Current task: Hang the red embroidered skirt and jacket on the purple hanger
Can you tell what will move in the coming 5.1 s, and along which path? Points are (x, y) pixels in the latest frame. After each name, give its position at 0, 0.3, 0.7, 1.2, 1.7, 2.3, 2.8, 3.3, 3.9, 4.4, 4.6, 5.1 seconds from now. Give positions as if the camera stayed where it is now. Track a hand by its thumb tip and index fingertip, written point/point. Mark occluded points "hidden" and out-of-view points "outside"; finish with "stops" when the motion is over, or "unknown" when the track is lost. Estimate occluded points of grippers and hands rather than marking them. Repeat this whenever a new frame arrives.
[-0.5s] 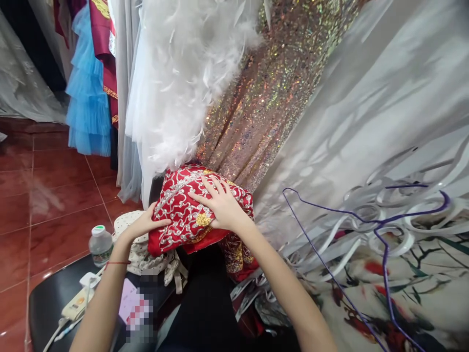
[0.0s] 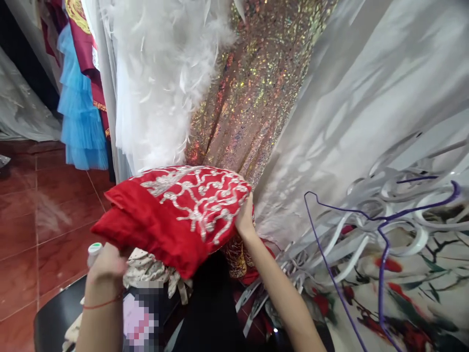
red embroidered skirt: (183, 213) (241, 203) (298, 249) (317, 287) (440, 351) (288, 284) (311, 289) (333, 302) (344, 307) (322, 295) (317, 300) (327, 294)
purple wire hanger: (383, 222) (383, 222) (383, 222) (383, 222) (383, 222) (365, 210) (368, 211) (367, 208) (373, 209) (375, 211) (377, 213) (379, 214)
left hand: (142, 236)/(150, 210) (204, 191)/(197, 186) (280, 189)/(275, 181) (300, 220)/(292, 217) (373, 239)/(371, 218) (280, 241)/(285, 240) (324, 244)/(312, 235) (315, 254)/(292, 251) (317, 259)/(292, 256) (307, 260)/(299, 227) (280, 253)/(271, 237) (271, 227)/(259, 229)

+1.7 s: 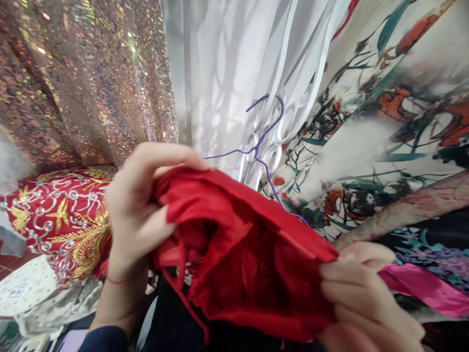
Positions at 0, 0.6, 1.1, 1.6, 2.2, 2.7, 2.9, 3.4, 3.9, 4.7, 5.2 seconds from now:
red embroidered skirt: (245, 254) (215, 237) (227, 232) (239, 234) (239, 237) (227, 236) (230, 239) (232, 232) (232, 225) (219, 211) (222, 214)
purple wire hanger: (256, 150) (257, 151) (259, 151) (256, 149) (259, 148) (262, 149) (263, 151) (264, 151) (264, 154) (270, 158) (271, 159)
left hand: (190, 186)/(201, 163) (203, 205)/(208, 202) (232, 192)/(227, 188) (222, 204)/(210, 209) (223, 209)/(210, 214) (218, 212)/(208, 187) (204, 216)/(197, 205) (186, 198)/(180, 204) (173, 177)/(168, 178) (174, 143)/(169, 146) (181, 148)/(177, 151)
right hand: (293, 298)/(298, 303) (258, 266)/(262, 274) (278, 268)/(270, 267) (307, 253)/(301, 250) (297, 206)/(292, 205) (272, 208)/(268, 207) (274, 208)/(272, 208) (275, 206)/(275, 208) (276, 208)/(274, 209) (263, 207)/(264, 212) (267, 209)/(268, 213)

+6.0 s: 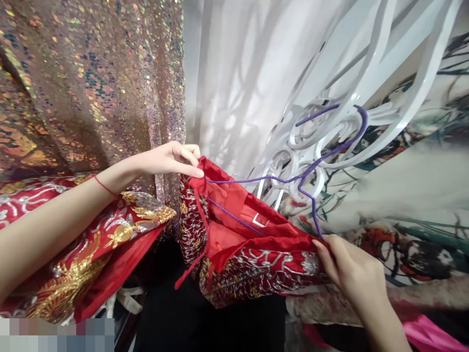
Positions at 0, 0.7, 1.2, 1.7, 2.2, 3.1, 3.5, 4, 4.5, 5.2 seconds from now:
red embroidered skirt: (245, 249) (245, 244) (245, 247) (238, 244) (236, 240) (253, 241) (257, 241) (255, 240) (261, 242) (255, 236)
left hand: (204, 179)/(191, 180) (207, 189)/(211, 183) (214, 190)/(214, 184) (216, 190)/(213, 186) (214, 191)/(214, 186) (207, 191)/(212, 180) (178, 273)/(178, 268) (199, 250)/(195, 266) unknown
right hand: (317, 242)/(319, 246) (277, 252)/(271, 238) (228, 194)/(218, 195) (223, 191)/(219, 194) (215, 155)/(216, 152) (208, 227)/(202, 237) (200, 248)/(197, 260) (201, 250)/(192, 257) (209, 237)/(198, 240) (236, 245)/(227, 241)

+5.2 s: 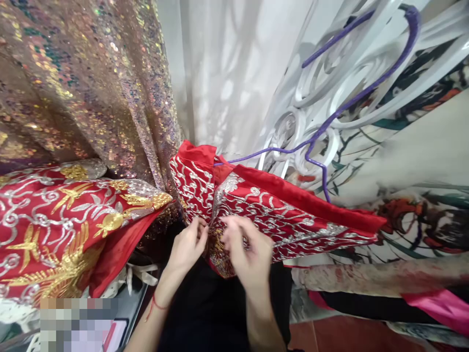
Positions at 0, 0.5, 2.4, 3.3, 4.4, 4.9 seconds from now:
red embroidered skirt: (256, 215) (260, 217) (257, 222) (259, 216) (271, 219) (261, 220)
left hand: (207, 229)/(208, 227) (185, 146)/(186, 158) (188, 166)/(177, 159) (191, 161)/(180, 158) (202, 160)/(192, 180) (174, 181)/(181, 178)
right hand: (232, 226)/(223, 222) (381, 232)/(354, 235) (384, 200)/(371, 225) (394, 211)/(373, 220) (420, 225)/(395, 213) (271, 222)/(282, 220)

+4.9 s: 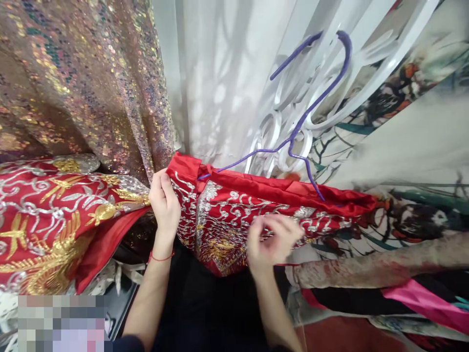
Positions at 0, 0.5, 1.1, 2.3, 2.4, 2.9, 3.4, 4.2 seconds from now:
left hand: (165, 175)/(173, 174) (167, 185)/(168, 175) (189, 208)/(189, 216) (185, 200)/(185, 211) (177, 181)/(179, 190) (214, 166)/(207, 174) (187, 222)/(181, 228) (191, 232)/(174, 214)
right hand: (255, 216)/(264, 213) (201, 204)/(198, 206) (189, 209)/(187, 220) (189, 199)/(189, 201) (194, 206)/(192, 210) (194, 227)/(189, 231) (205, 215)/(202, 215) (202, 229)/(210, 232)

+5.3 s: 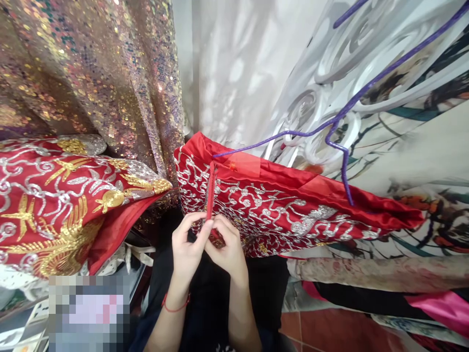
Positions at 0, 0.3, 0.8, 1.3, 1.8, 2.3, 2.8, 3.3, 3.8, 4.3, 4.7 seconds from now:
left hand: (209, 222)/(207, 217) (205, 220)/(202, 216) (202, 221)/(207, 220) (212, 228)/(210, 227) (217, 216)/(208, 221) (208, 215)/(202, 220) (209, 215)/(204, 223) (205, 215)/(199, 210) (211, 215)/(203, 206) (209, 219)/(196, 207) (204, 221)/(209, 223)
right hand: (202, 233)/(204, 236) (217, 232)/(212, 227) (209, 243)/(207, 244) (207, 239)/(208, 233) (205, 235)/(214, 238) (216, 225)/(217, 220) (213, 219)/(220, 217) (212, 220)/(217, 220) (225, 221)/(222, 218) (219, 233)/(220, 234) (217, 245)/(205, 254)

